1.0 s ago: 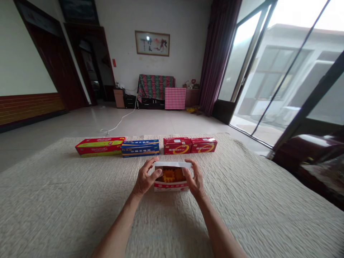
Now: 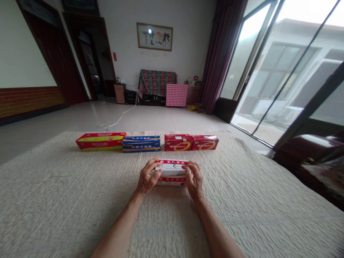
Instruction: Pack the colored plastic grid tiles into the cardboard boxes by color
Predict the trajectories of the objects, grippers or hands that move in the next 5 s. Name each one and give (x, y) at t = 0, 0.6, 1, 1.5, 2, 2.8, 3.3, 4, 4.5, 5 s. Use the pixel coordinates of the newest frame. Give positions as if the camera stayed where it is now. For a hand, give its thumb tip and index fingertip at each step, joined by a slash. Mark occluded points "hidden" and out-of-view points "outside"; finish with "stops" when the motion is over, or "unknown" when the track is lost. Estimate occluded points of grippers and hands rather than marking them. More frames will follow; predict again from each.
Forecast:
white and red cardboard box: (171, 173) (171, 173) (170, 175) (170, 175) (196, 168) (236, 162) (236, 158) (241, 161) stops
left hand: (160, 169)/(162, 165) (158, 168)/(161, 168) (156, 166)/(158, 163) (155, 166)/(159, 164) (155, 164)/(156, 160) (160, 166)/(160, 163) (161, 167)/(163, 166) (166, 170)/(168, 164) (165, 169)/(166, 168) (162, 168)/(161, 170)
right hand: (188, 168)/(185, 168) (189, 172)/(184, 170) (188, 171)/(182, 168) (179, 179)/(176, 168) (202, 171)/(202, 162) (242, 168)/(242, 159) (233, 163)/(233, 154) (180, 179)/(178, 167) (180, 181)/(175, 172) (178, 177)/(178, 184)

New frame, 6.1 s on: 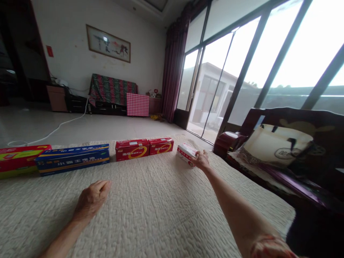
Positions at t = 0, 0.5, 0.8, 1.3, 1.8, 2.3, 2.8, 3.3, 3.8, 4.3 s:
white and red cardboard box: (189, 155) (171, 165) (122, 209) (96, 223) (93, 229) (93, 229) (92, 231) (87, 235) (85, 239) (96, 228)
left hand: (109, 183)/(110, 188) (108, 181)/(109, 183) (84, 197)/(92, 191) (66, 220)/(73, 205) (64, 233)/(77, 206) (73, 229)/(86, 208) (69, 233)/(88, 207) (68, 224)/(90, 205) (73, 214)/(88, 201) (81, 190)/(81, 173)
right hand: (193, 155)/(196, 152) (182, 170)/(182, 163) (145, 215)/(144, 196) (124, 220)/(123, 206) (126, 223)/(117, 201) (118, 222)/(116, 211) (118, 218)/(117, 212) (114, 203)/(113, 210) (114, 193)/(121, 207) (132, 172)/(132, 170)

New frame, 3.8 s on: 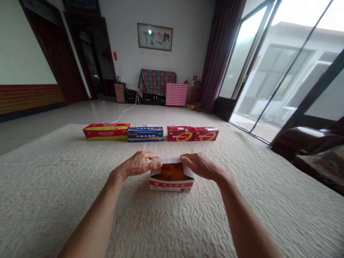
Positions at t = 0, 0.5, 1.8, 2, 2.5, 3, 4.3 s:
white and red cardboard box: (171, 177) (172, 175) (170, 174) (170, 174) (169, 175) (153, 155) (139, 153)
bunch of yellow plastic grid tiles: (172, 172) (172, 172) (172, 172) (172, 172) (170, 172) (153, 161) (140, 159)
left hand: (160, 164)/(162, 160) (156, 154)/(155, 144) (151, 160)/(156, 155) (142, 159)/(148, 152) (148, 163)/(151, 167) (134, 150)/(138, 143) (124, 151)/(118, 147)
right hand: (182, 158)/(185, 169) (190, 148)/(190, 147) (192, 169)/(189, 166) (192, 168)/(185, 160) (191, 170)/(185, 163) (172, 160)/(168, 150) (158, 161)/(155, 151)

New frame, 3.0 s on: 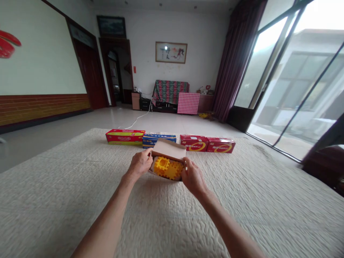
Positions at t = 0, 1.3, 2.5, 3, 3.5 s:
white and red cardboard box: (168, 163) (155, 159) (158, 152) (161, 155) (161, 158)
bunch of yellow plastic grid tiles: (168, 168) (155, 165) (155, 179) (156, 185) (156, 185)
left hand: (150, 156)/(154, 149) (140, 156)/(136, 152) (145, 148)/(139, 144) (146, 149)/(144, 145) (144, 151)/(145, 147)
right hand: (186, 169)/(182, 159) (173, 170)/(170, 159) (175, 165)/(173, 153) (177, 162)/(175, 151) (177, 161)/(175, 152)

